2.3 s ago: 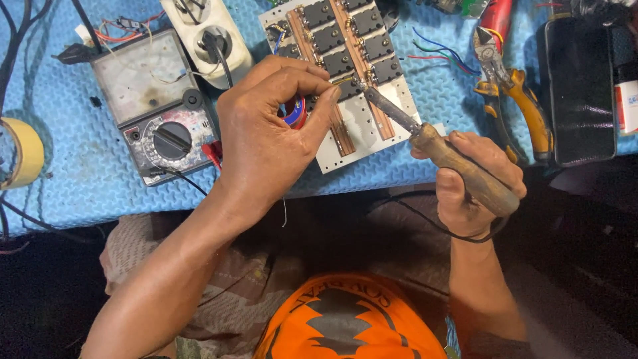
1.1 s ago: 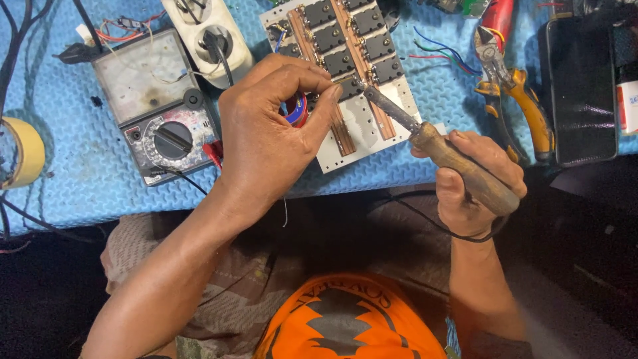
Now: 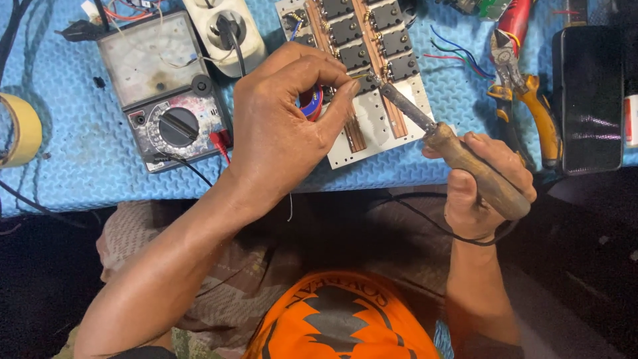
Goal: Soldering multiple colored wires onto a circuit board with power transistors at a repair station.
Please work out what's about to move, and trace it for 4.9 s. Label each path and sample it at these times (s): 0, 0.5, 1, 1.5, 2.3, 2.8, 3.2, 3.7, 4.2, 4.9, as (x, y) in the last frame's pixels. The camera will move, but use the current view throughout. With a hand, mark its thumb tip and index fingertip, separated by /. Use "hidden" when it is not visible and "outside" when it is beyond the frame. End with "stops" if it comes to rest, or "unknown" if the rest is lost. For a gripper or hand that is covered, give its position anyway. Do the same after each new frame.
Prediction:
wooden-handled soldering iron: (451, 147) (451, 147) (451, 146) (489, 134) (458, 139) (449, 136) (446, 137) stops
blue and red solder spool: (310, 102) (312, 102) (312, 102) (308, 86) (327, 67) hidden hidden hidden hidden hidden
left hand: (353, 83)/(348, 92) (353, 84)/(351, 88) (356, 83)/(353, 90) (352, 65)/(352, 70) (350, 63)/(354, 58) (352, 67)/(354, 60) (334, 58)/(338, 64) (340, 52)/(357, 55) (344, 54)/(352, 62) (351, 58)/(364, 56)
right hand: (460, 178)/(471, 146) (460, 176)/(470, 146) (459, 177)/(472, 145) (498, 162)/(515, 131) (461, 165)/(479, 144) (449, 157)/(465, 141) (443, 157)/(463, 139) (441, 158)/(463, 137) (440, 155)/(461, 137) (436, 156)/(453, 134)

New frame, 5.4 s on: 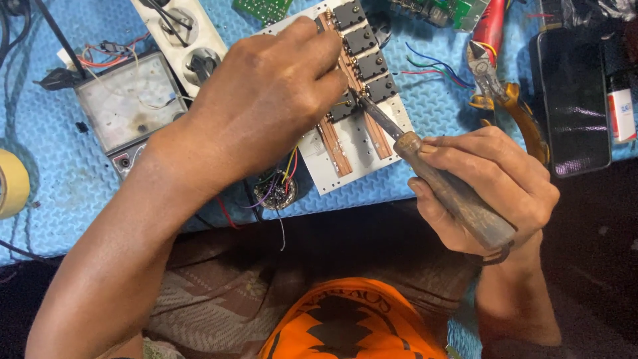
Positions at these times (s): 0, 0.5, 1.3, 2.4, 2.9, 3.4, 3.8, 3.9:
wooden-handled soldering iron: (419, 157) (416, 156) (416, 156) (415, 155) (416, 155) (492, 131) (475, 127) (472, 128)
blue and red solder spool: hidden hidden hidden hidden (263, 83) (280, 115) (293, 117) (293, 114)
thin yellow wire: (331, 105) (331, 105) (331, 105) (331, 105) (331, 105) (335, 104) (344, 97) (343, 95)
left hand: (316, 80)/(321, 86) (313, 71)/(306, 79) (319, 88)/(317, 90) (317, 76)/(304, 85) (313, 68)/(316, 57) (333, 105)/(329, 100) (344, 108)/(341, 97) (340, 102)/(339, 95)
right hand: (411, 182)/(428, 155) (412, 183)/(428, 156) (411, 181)/(424, 156) (411, 182)/(424, 157) (411, 178)/(424, 156) (491, 163)/(521, 138) (472, 156)/(493, 133) (470, 157)/(490, 132)

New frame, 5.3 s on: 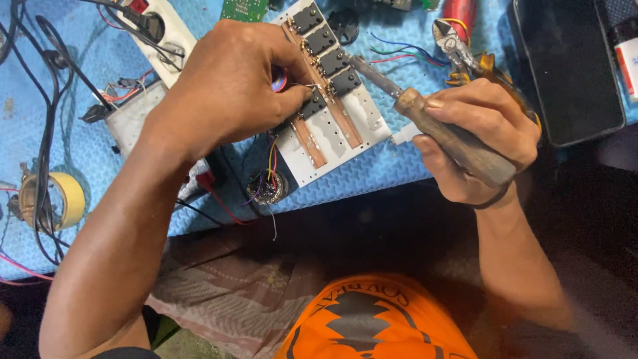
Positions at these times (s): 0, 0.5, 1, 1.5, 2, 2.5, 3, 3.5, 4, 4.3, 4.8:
wooden-handled soldering iron: (419, 110) (420, 111) (420, 114) (418, 115) (417, 117) (419, 116) (411, 123) (422, 118) (437, 111) (443, 111) (444, 112)
blue and red solder spool: (278, 79) (273, 69) hidden hidden hidden (263, 136) (262, 127) (262, 115) (279, 100) (296, 99) (311, 100)
thin yellow wire: (310, 87) (301, 98) stops
left hand: (297, 89)/(316, 84) (322, 74)/(313, 58) (285, 127)/(291, 116) (283, 124)/(291, 110) (280, 124)/(291, 110) (294, 110)/(297, 106) (285, 106)/(292, 100) (291, 91)/(300, 72) (306, 86)/(318, 59) (311, 89)/(334, 65) (318, 91)/(335, 75)
right hand: (421, 139)/(431, 113) (420, 141)/(433, 112) (421, 140)/(432, 113) (421, 141)/(432, 114) (421, 141)/(430, 117) (421, 143)/(430, 116) (415, 150)/(420, 122) (425, 146)/(434, 120) (439, 141)/(451, 115) (445, 138)/(460, 114) (447, 141)/(455, 115)

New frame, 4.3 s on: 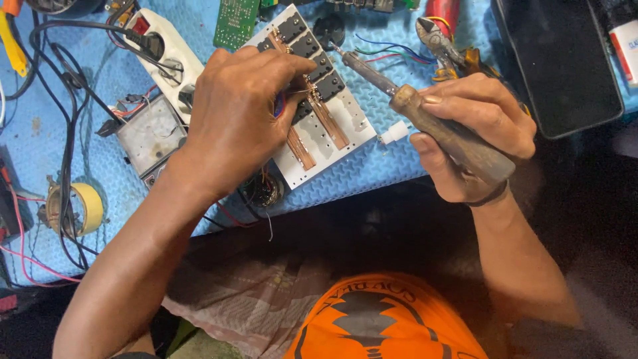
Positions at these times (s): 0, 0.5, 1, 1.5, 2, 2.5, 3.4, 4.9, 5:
wooden-handled soldering iron: (415, 108) (414, 108) (429, 87) (297, 40) (272, 44) (267, 38) (285, 45) (264, 42) (263, 42)
blue and red solder spool: (279, 104) (295, 103) (241, 93) (250, 134) (251, 133) (251, 133) (261, 130) (244, 133) (244, 132)
thin yellow wire: (286, 102) (286, 102) (286, 102) (281, 102) (280, 103) (275, 106) (285, 110) (268, 113) (269, 113)
left hand: (293, 93)/(312, 69) (302, 95)/(316, 79) (275, 66)/(279, 60) (272, 118)/(265, 95) (269, 125)/(259, 100) (265, 121)/(260, 100) (271, 124)/(276, 103) (258, 124)/(258, 113) (262, 122)/(259, 114)
right hand: (417, 134)/(432, 110) (418, 137)/(426, 111) (425, 129)/(445, 100) (299, 86)/(288, 70) (286, 94)/(268, 68) (294, 98)/(261, 61) (303, 111)/(278, 69) (290, 97)/(258, 64) (292, 100)/(258, 61)

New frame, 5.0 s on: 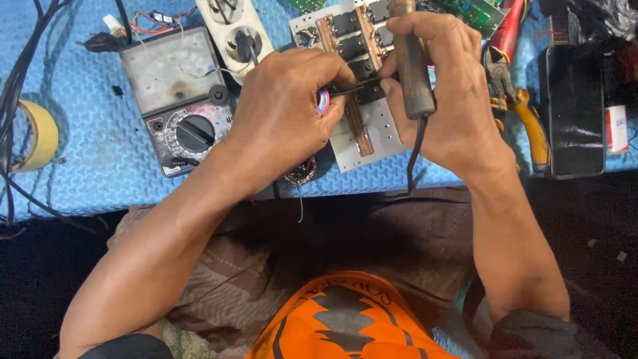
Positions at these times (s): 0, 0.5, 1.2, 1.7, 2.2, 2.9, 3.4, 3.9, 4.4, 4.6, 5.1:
wooden-handled soldering iron: (404, 14) (400, 15) (406, 6) (402, 24) (400, 14) (401, 9) (405, 5) (412, 9) (423, 30) (430, 29) (422, 21)
blue and red solder spool: (322, 101) (322, 100) (322, 96) (323, 97) (324, 97) (328, 96) (341, 90) (341, 83) (344, 88) stops
thin yellow wire: (356, 89) (356, 90) (356, 85) (355, 84) (354, 86) (360, 83) (367, 82) (371, 80) (376, 79) stops
left hand: (345, 96)/(349, 87) (340, 102)/(350, 85) (344, 97)/(351, 85) (345, 98)/(349, 83) (340, 100)/(347, 86) (347, 92)/(346, 79) (345, 94)/(371, 73) (366, 84)/(375, 74) (367, 85)/(377, 71) (363, 87)/(373, 63) (363, 89)/(371, 66)
right hand: (394, 83)/(396, 32) (397, 79)/(391, 33) (396, 83)/(401, 30) (387, 87)/(389, 47) (392, 81)/(392, 33) (394, 79)/(393, 28) (394, 75)/(404, 23) (396, 82)/(409, 22) (410, 85)/(419, 56) (406, 81)/(425, 53) (401, 85)/(419, 35)

